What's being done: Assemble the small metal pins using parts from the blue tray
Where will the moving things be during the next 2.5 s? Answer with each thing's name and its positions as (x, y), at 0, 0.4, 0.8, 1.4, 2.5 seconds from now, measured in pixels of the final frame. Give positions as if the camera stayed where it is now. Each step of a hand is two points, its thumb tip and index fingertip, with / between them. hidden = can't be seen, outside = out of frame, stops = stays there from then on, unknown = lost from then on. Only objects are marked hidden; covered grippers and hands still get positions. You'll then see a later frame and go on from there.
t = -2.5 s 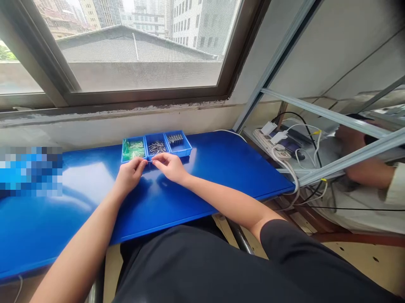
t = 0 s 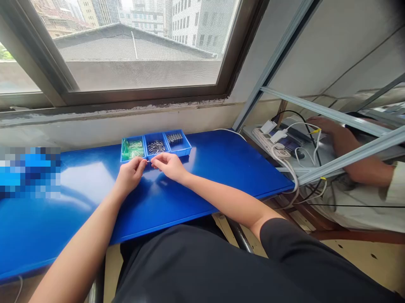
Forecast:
small metal pin: (149, 162) (149, 161) (150, 161) (159, 153) hidden
left hand: (145, 163)/(146, 166) (143, 161)/(144, 169) (144, 162)/(145, 168) (144, 162)/(145, 168) (155, 174)/(148, 182)
right hand: (151, 162)/(152, 164) (150, 159)/(153, 160) (151, 158)/(155, 159) (162, 150)/(162, 151) (156, 178)/(160, 180)

